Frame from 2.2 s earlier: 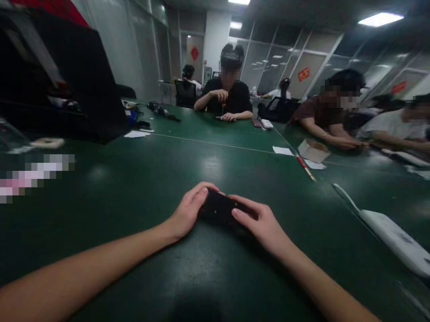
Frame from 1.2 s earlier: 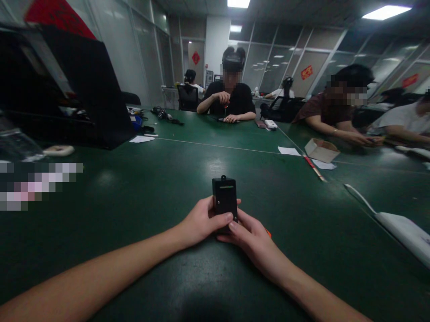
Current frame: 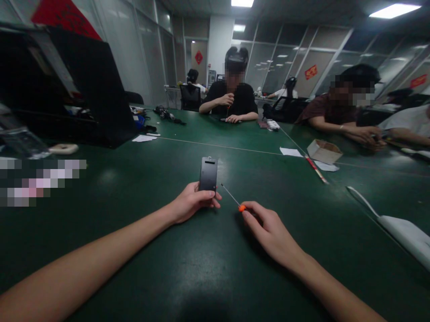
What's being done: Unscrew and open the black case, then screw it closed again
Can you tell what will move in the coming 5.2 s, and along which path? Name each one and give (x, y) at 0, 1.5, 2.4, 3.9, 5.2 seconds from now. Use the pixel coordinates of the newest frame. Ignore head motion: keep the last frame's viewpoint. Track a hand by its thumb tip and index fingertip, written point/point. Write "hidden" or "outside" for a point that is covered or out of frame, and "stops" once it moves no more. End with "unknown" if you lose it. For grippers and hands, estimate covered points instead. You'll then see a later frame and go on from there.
flat black case cover: (208, 179) (219, 185) (214, 181) stops
orange and black screwdriver: (243, 208) (246, 216) (252, 201) (254, 205) (254, 204)
left hand: (217, 194)/(218, 189) (218, 200)/(215, 194) (217, 194)/(211, 194) stops
right hand: (242, 211)/(235, 210) (244, 208)/(239, 206) (261, 199)/(259, 197) (258, 210)/(257, 202) (261, 209)/(257, 203)

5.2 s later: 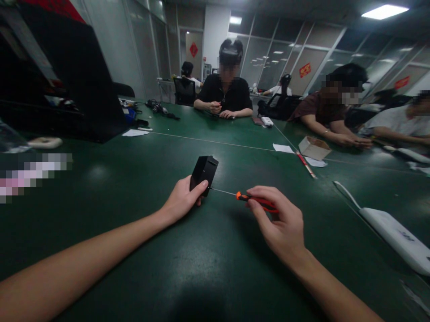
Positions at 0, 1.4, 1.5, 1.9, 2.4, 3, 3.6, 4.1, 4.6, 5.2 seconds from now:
black plastic case body with green circuit board: (202, 175) (207, 178) (207, 178) (207, 179) (207, 180) (209, 178) (209, 178) (209, 179) (209, 178) (211, 184)
flat black case cover: (208, 177) (214, 181) (214, 181) (216, 182) (215, 181) (217, 180) (217, 178) (217, 179) (216, 179) (213, 184)
left hand: (208, 180)/(202, 191) (212, 189)/(205, 193) (212, 189)/(205, 193) (214, 190)/(206, 193) (214, 191)/(206, 193) (214, 189)/(207, 192) (214, 190)/(207, 193) (214, 191)/(207, 192) (213, 190)/(207, 191) (210, 186)/(220, 191)
right hand: (251, 202)/(248, 196) (252, 199)/(253, 195) (253, 200)/(251, 196) (256, 197)/(257, 184) (261, 200)/(273, 182) (256, 199)/(257, 189) (255, 199)/(259, 189) (262, 199)/(260, 190) (257, 200)/(253, 192) (233, 203)/(233, 211)

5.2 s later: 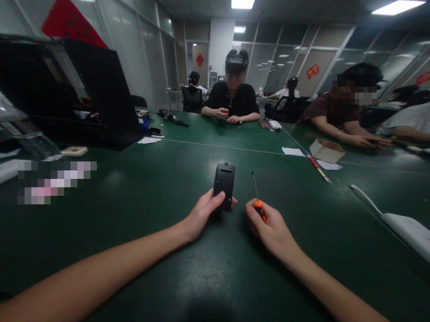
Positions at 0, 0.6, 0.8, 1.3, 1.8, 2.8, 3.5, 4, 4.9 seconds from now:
black plastic case body with green circuit board: (223, 188) (226, 205) (226, 224) (229, 229) (222, 217) (223, 217) (223, 217) (223, 216) (224, 224)
flat black case cover: (224, 188) (226, 201) (226, 219) (229, 225) (223, 214) (223, 214) (223, 214) (223, 213) (225, 218)
orange and black screwdriver: (258, 206) (259, 208) (256, 208) (252, 211) (275, 211) (272, 214) (261, 219) (246, 215) (247, 214)
left hand: (222, 190)/(232, 195) (232, 221)/(222, 174) (233, 236)/(235, 209) (240, 242)/(243, 214) (234, 226)/(231, 211) (236, 227)/(232, 211) (234, 226)/(230, 209) (234, 227)/(233, 206) (233, 232)/(232, 210)
right hand: (245, 206)/(245, 215) (241, 216)/(242, 214) (240, 217)/(242, 218) (239, 219)/(239, 223) (270, 206)/(285, 215) (264, 213)/(283, 221) (248, 218)/(261, 226) (245, 219)/(242, 213) (251, 215)/(245, 209)

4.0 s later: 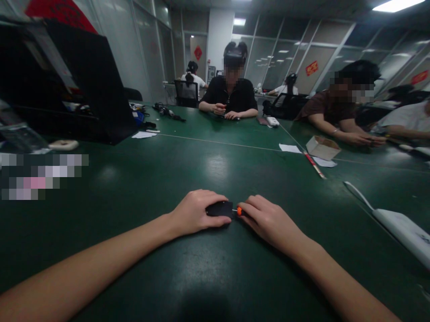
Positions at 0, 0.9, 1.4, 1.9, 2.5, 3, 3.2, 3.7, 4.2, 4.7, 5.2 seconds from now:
black plastic case body with green circuit board: (218, 212) (220, 220) (221, 221) (222, 221) (223, 217) (216, 217) (216, 216) (234, 205) (232, 209) (231, 216) (231, 212)
flat black case cover: (218, 209) (221, 214) (222, 216) (223, 215) (223, 213) (196, 177) (191, 175) (199, 179) (217, 185) (229, 205) (228, 201)
orange and black screwdriver: (242, 211) (245, 209) (239, 208) (257, 205) (253, 201) (247, 201) (191, 239) stops
left hand: (230, 223)/(229, 202) (228, 228)/(228, 206) (229, 231)/(232, 208) (229, 231)/(232, 208) (230, 230)/(231, 207) (192, 162)/(205, 173) (183, 159)/(200, 170) (194, 167)/(214, 170) (214, 183)/(227, 180) (228, 213)/(236, 195) (229, 213)/(233, 193)
right hand: (240, 215)/(238, 209) (247, 211)/(241, 205) (239, 214)/(233, 208) (258, 206)/(253, 199) (250, 206)/(260, 206) (242, 215)/(241, 195) (226, 241)/(225, 210) (247, 211)/(247, 198) (244, 219)/(243, 205) stops

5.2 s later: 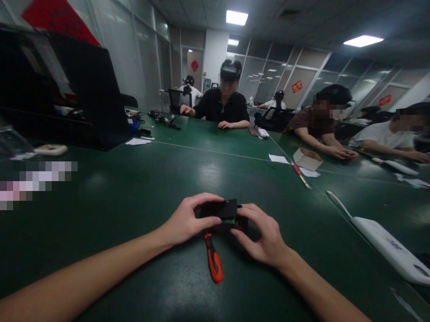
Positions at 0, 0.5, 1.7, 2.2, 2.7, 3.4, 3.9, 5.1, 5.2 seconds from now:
black plastic case body with green circuit board: (222, 221) (223, 220) (224, 210) (221, 211) (222, 212) (215, 216) (212, 200) (208, 185) (208, 186)
flat black case cover: (220, 209) (221, 211) (224, 204) (221, 206) (222, 207) (215, 211) (213, 197) (209, 187) (209, 187)
orange and black screwdriver: (209, 241) (209, 241) (209, 241) (209, 241) (209, 241) (209, 241) (209, 241) (250, 208) (249, 208)
left hand: (221, 222)/(225, 202) (224, 227)/(227, 204) (220, 209)/(220, 190) (221, 213)/(218, 191) (209, 195)/(217, 194) (217, 205)/(212, 181) (220, 202)/(224, 197) (218, 203)/(216, 194) (219, 204)/(216, 194)
right hand: (235, 231)/(234, 214) (237, 227)/(240, 205) (232, 219)/(239, 190) (231, 219)/(230, 199) (230, 215)/(227, 201) (225, 218)/(219, 205) (224, 214)/(223, 203) (267, 219)/(274, 205) (264, 220)/(272, 207)

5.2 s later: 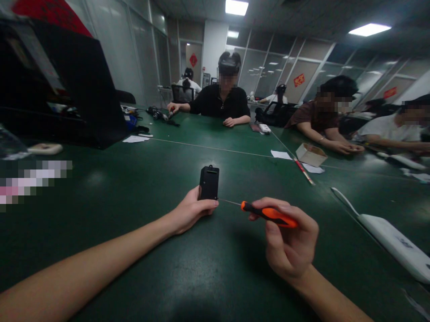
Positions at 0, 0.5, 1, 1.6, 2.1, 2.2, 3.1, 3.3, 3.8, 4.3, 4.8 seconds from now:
black plastic case body with green circuit board: (208, 184) (200, 182) (197, 180) (200, 181) (200, 182) stops
flat black case cover: (210, 186) (205, 182) (202, 181) (206, 183) stops
orange and black screwdriver: (253, 208) (244, 208) (236, 213) (238, 214) (239, 215) (239, 214) (239, 216) (240, 214) (240, 216) (239, 215) (244, 210)
left hand: (220, 203)/(217, 193) (214, 195)/(207, 187) (208, 192)/(201, 182) (209, 196)/(204, 185) (210, 197)/(204, 186) (210, 197)/(204, 186) (211, 197)/(205, 186) (211, 197)/(205, 186) (211, 197)/(205, 187) (211, 197)/(206, 187) (212, 195)/(206, 190)
right hand: (270, 221)/(279, 208) (256, 216)/(252, 206) (238, 216)/(231, 207) (235, 212)/(231, 207) (237, 209)/(230, 207) (239, 211)/(232, 205) (238, 210)/(230, 208) (235, 215)/(232, 205) (234, 216)/(230, 208) (235, 215)/(231, 208) (239, 211)/(234, 207)

